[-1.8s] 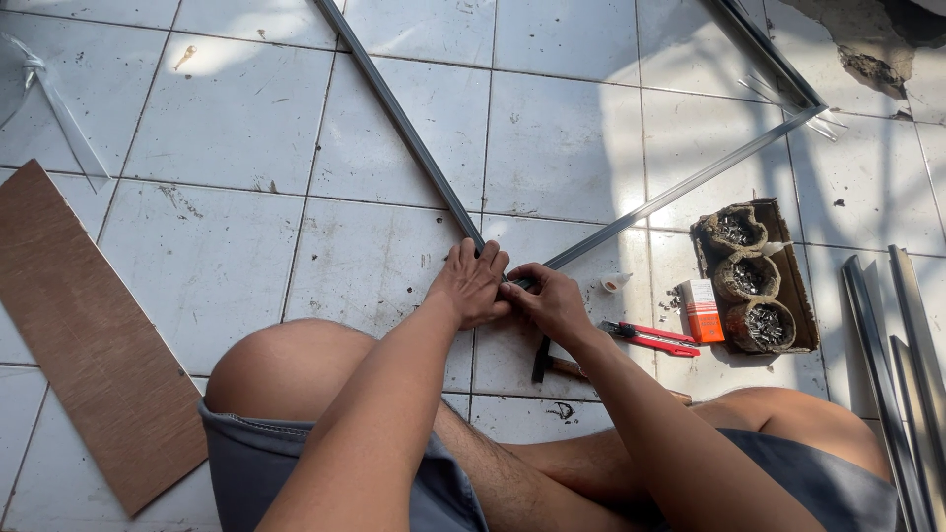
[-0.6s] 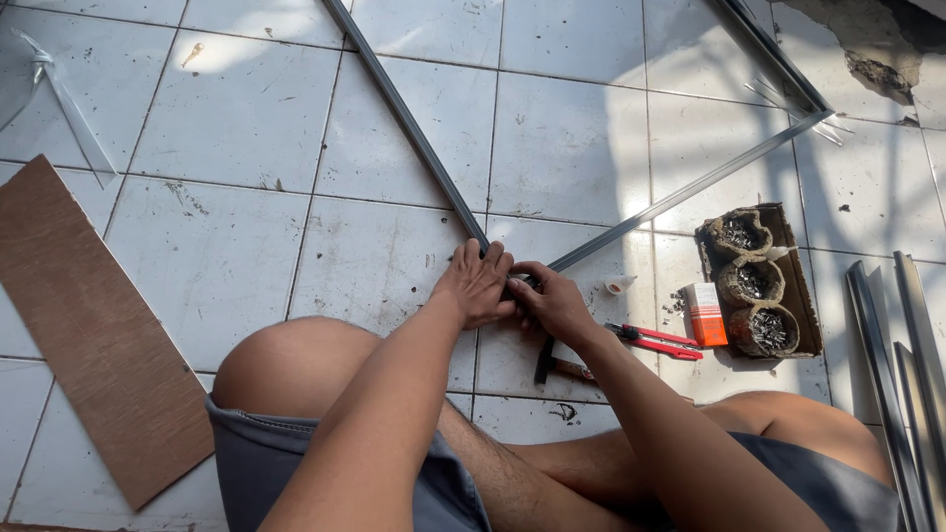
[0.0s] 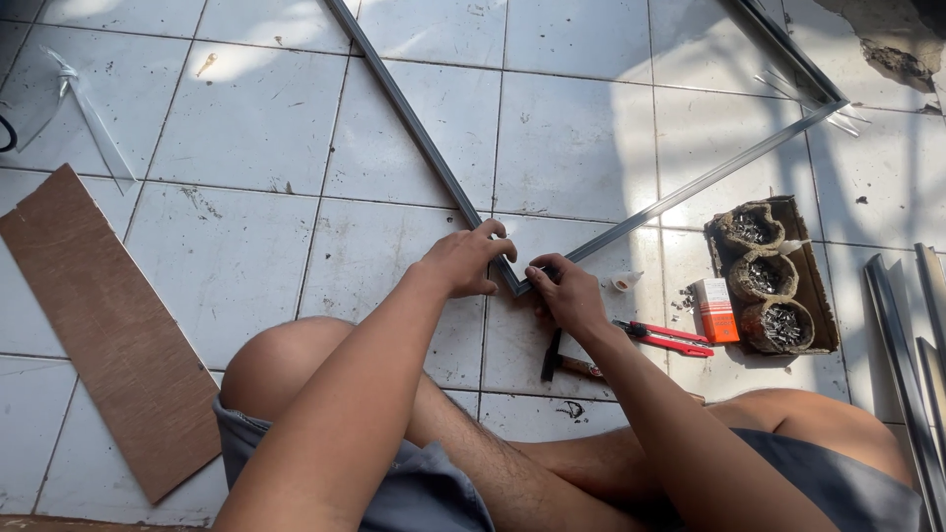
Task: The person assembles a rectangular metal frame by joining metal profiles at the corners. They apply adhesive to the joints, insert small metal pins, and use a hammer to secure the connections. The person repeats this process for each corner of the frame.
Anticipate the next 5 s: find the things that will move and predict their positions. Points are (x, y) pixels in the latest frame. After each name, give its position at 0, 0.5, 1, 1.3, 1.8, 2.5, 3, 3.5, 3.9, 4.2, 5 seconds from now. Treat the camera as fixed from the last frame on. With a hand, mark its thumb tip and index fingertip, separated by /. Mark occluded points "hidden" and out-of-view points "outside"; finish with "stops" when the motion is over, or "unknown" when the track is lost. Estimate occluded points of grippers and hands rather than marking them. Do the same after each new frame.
rectangular metal frame: (432, 157) (433, 159) (428, 150) (424, 156) (398, 109) outside hidden hidden hidden outside (749, 240)
left hand: (491, 292)/(505, 262) (503, 280)/(502, 271) (473, 195)/(437, 196) (464, 207)/(438, 195) (443, 144)/(419, 142) outside outside unknown
right hand: (530, 269)/(527, 263) (520, 269)/(520, 273) (560, 264)/(551, 246) (540, 292)/(524, 265) (522, 264)/(508, 241) (433, 193)/(384, 79) unknown

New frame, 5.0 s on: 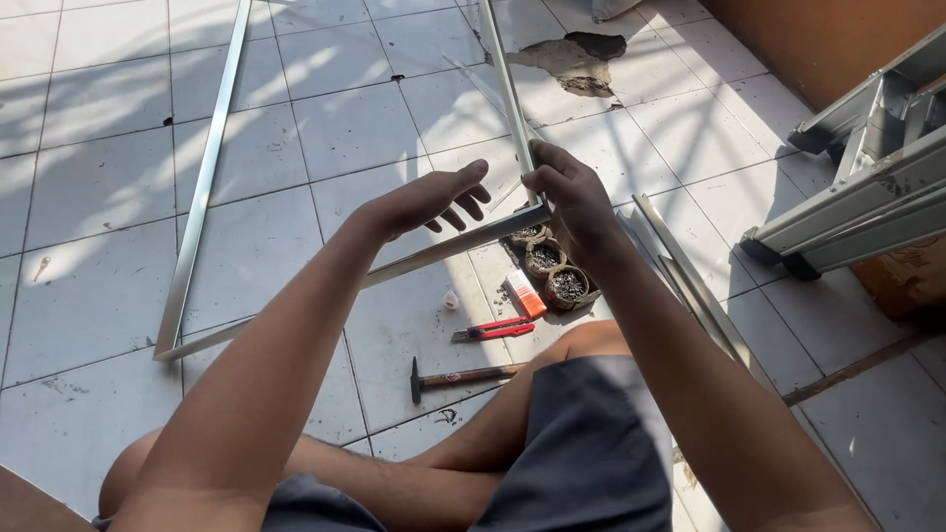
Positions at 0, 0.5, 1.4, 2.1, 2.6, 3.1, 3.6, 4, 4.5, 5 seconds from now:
rectangular metal frame: (458, 244) (235, 329) (213, 338) (224, 339) (249, 351) (232, 355) (409, 251) (418, 210) (431, 210) (430, 206)
left hand: (492, 162)/(489, 199) (385, 335)/(374, 326) (359, 358)/(355, 351) (372, 343)/(366, 337) (369, 374)/(367, 355) (380, 371)/(361, 366) (410, 321)/(387, 294) (401, 308)/(403, 274) (399, 306)/(408, 274) (311, 311)/(339, 286)
right hand: (526, 180)/(528, 147) (416, 298)/(433, 258) (387, 332)/(405, 302) (410, 340)/(419, 316) (451, 311)/(456, 342) (455, 315)/(455, 341) (438, 309)/(438, 333) (435, 296)/(430, 320) (425, 297)/(425, 321) (414, 310)/(418, 331)

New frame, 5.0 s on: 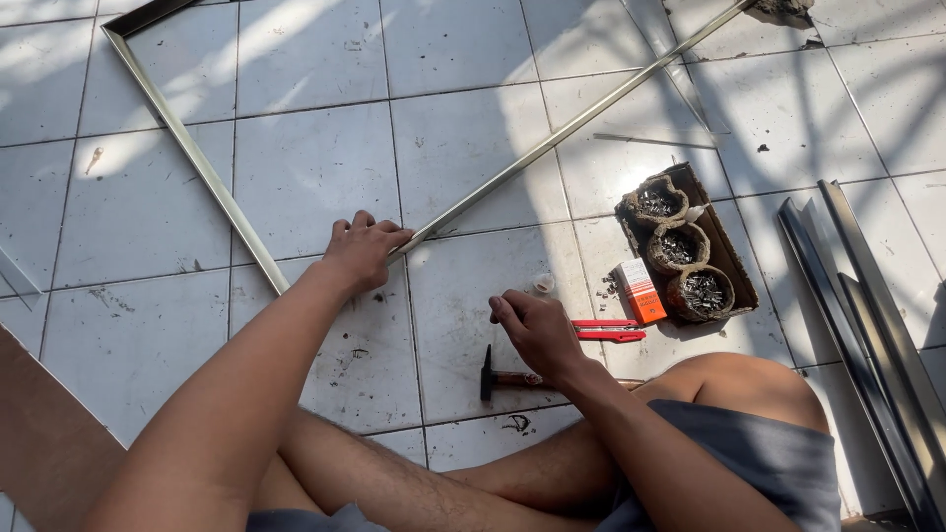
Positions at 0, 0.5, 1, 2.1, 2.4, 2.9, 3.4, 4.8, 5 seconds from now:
rectangular metal frame: (532, 154) (422, 202) (441, 194) (368, 156) (369, 146) (330, 97) (229, 121) (452, 234) (433, 247)
left hand: (369, 264)/(404, 236) (289, 241)/(266, 196) (379, 213)/(359, 217) (284, 171)/(299, 176) (281, 176)/(293, 178) (281, 171)/(296, 175) (281, 170)/(288, 177) (389, 277)/(405, 261) (392, 290)/(391, 268)
right hand: (496, 295)/(495, 320) (484, 203)/(476, 196) (500, 181)/(524, 167) (537, 162)/(572, 162) (536, 158)/(576, 157) (450, 152)/(481, 154) (438, 256)/(442, 236) (501, 206)/(503, 199) (470, 231)/(476, 221)

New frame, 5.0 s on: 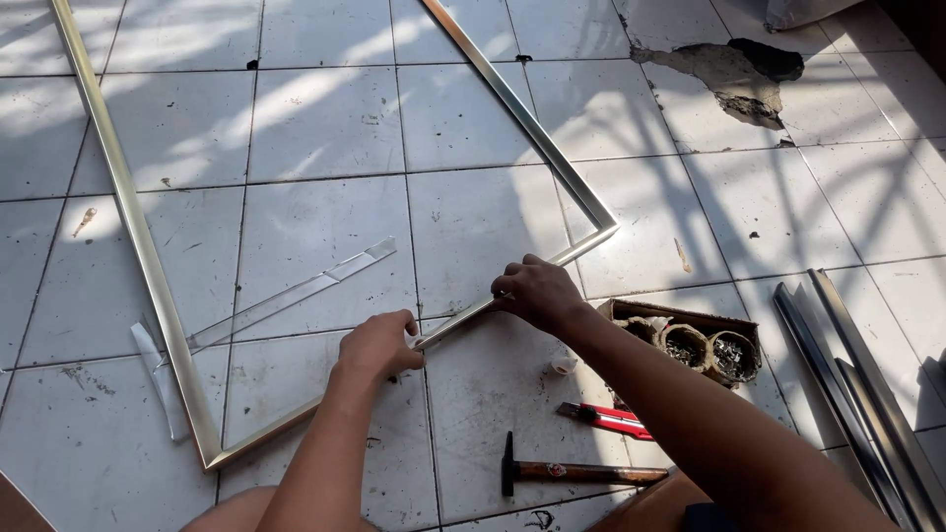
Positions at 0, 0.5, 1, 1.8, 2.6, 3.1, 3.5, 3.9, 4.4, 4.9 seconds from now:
rectangular metal frame: (455, 322) (474, 322) (471, 327) (504, 299) (642, 211) (672, 97) (710, 62) (638, 60) hidden (207, 328)
left hand: (414, 369)/(411, 344) (400, 359)/(423, 344) (383, 355)/(418, 339) (425, 310)/(448, 294) (556, 248)/(545, 237) outside unknown
right hand: (493, 307)/(498, 296) (560, 260)/(572, 235) (567, 280)/(580, 277) (612, 260)/(622, 262) (770, 124)/(761, 125) outside unknown

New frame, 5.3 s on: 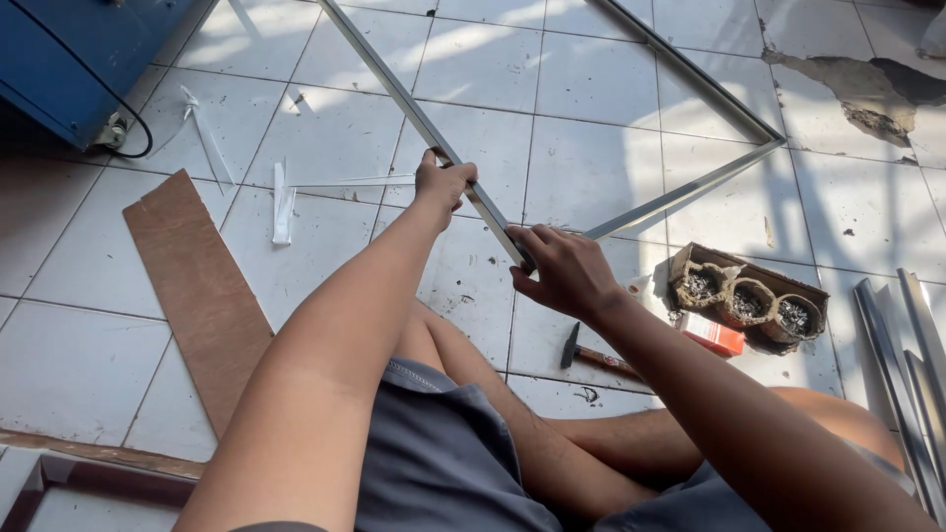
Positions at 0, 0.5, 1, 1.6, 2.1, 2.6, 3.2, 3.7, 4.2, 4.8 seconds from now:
rectangular metal frame: (417, 115) (419, 157) (451, 171) (477, 166) (479, 170) (486, 172) stops
small white glue bottle: (637, 286) (637, 286) (637, 286) (637, 286) (637, 286) (637, 286) (637, 286) (637, 286) (625, 304) (607, 308)
left hand: (475, 181)/(447, 159) (475, 226)/(446, 205) (503, 237)/(471, 209) (548, 279)/(548, 238) (587, 315)/(564, 277) (598, 307)/(567, 276) (601, 294)/(571, 276) (599, 297)/(571, 276) (597, 299)/(572, 277) (593, 302)/(571, 276)
right hand: (517, 267)/(508, 231) (518, 308)/(505, 277) (550, 308)/(538, 278) (614, 292)/(609, 280) (605, 276)/(596, 276) (605, 273)/(595, 272) (605, 272)/(595, 271) (661, 292)/(683, 267) (612, 300)/(615, 303) (601, 311)/(604, 313)

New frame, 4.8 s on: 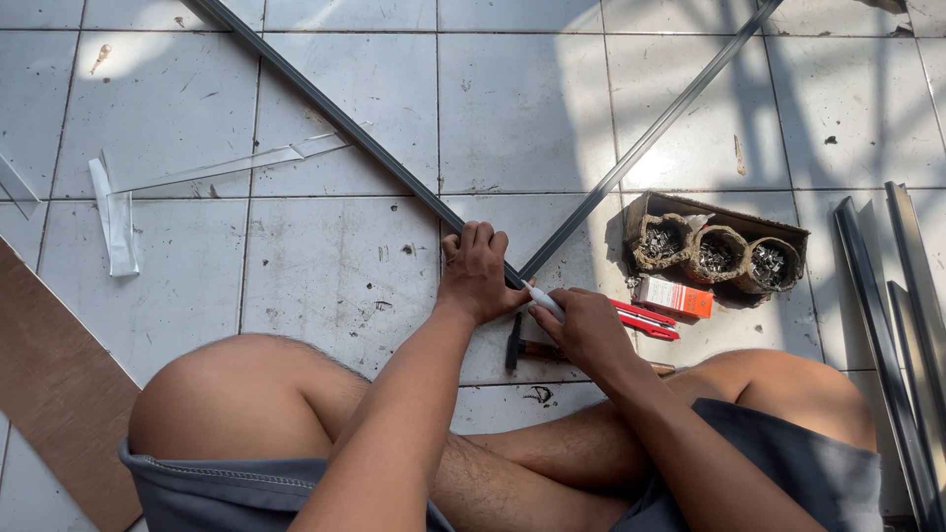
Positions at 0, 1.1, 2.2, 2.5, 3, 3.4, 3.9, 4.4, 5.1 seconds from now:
rectangular metal frame: (370, 145) (371, 147) (365, 139) (364, 139) (364, 139) (363, 135) (346, 119) (352, 131) (350, 131)
small white glue bottle: (544, 300) (542, 300) (601, 235) (579, 244) (579, 244) (564, 278) (545, 319) (543, 317) (529, 306)
left hand: (530, 288)/(501, 260) (529, 287)/(500, 262) (532, 285)/(500, 262) (534, 284)/(502, 260) (521, 281)/(501, 260) (531, 285)/(501, 260) (501, 276)/(471, 247) stops
right hand: (536, 307)/(542, 304) (532, 303)/(539, 304) (595, 244)/(609, 235) (550, 283)/(585, 275) (522, 267)/(550, 272) (577, 257)/(583, 229) (571, 321)/(558, 313) (536, 281)/(549, 300) (510, 231)/(527, 244)

